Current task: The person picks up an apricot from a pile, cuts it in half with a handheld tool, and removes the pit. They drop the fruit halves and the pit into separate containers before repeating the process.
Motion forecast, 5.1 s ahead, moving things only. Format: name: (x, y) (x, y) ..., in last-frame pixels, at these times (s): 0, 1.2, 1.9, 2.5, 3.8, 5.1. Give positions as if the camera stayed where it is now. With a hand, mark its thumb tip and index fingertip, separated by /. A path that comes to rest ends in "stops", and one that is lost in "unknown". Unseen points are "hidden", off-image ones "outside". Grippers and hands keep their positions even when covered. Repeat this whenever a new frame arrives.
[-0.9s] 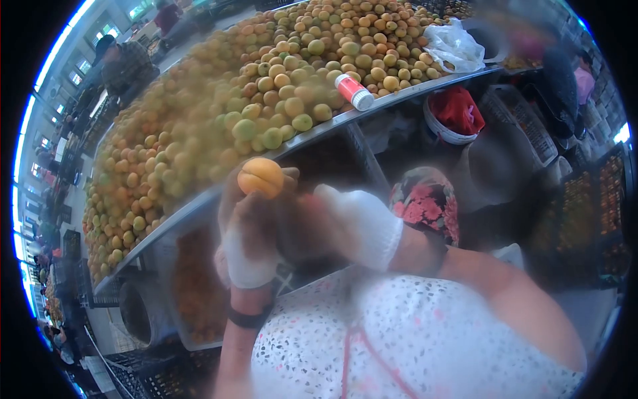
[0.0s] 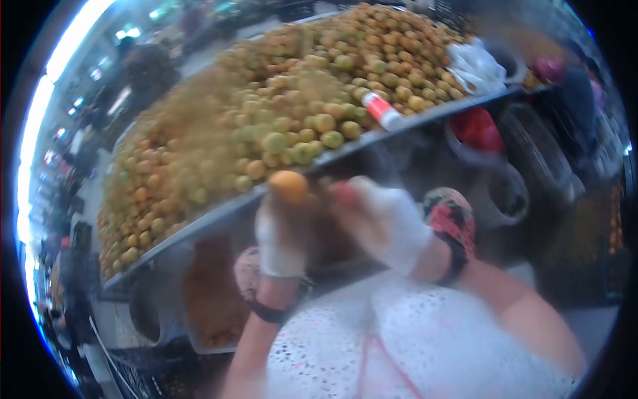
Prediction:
red-handled knife: (340, 191) (332, 155) (328, 188) (296, 227) (325, 183) (298, 211)
orange apricot: (288, 187) (318, 197) (317, 237) hidden hidden hidden
left hand: (271, 189)/(298, 181) (269, 211)/(291, 198) (324, 247)/(335, 226) (300, 221)/(322, 223) (180, 188)/(171, 176) (283, 241)/(273, 202)
right hand: (339, 205)/(346, 197) (316, 191)/(309, 179) (323, 208)/(320, 222) (315, 239)/(307, 213) (329, 199)/(332, 189) (301, 232)/(305, 221)

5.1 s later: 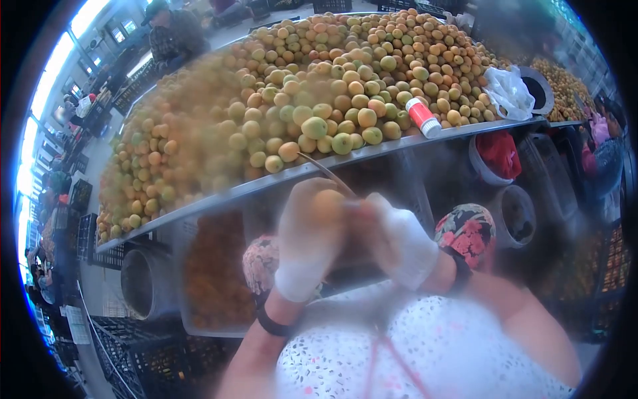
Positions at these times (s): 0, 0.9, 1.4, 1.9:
yellow-orange apricot: (328, 206) (328, 185) (337, 181) (349, 160)
left hand: (338, 231)/(332, 188) (331, 200)/(329, 161) (312, 182)/(349, 172) (329, 162)/(336, 150)
right hand: (356, 225)/(360, 214) (361, 222)/(365, 219) (360, 228)/(365, 215) (362, 212)/(369, 206)

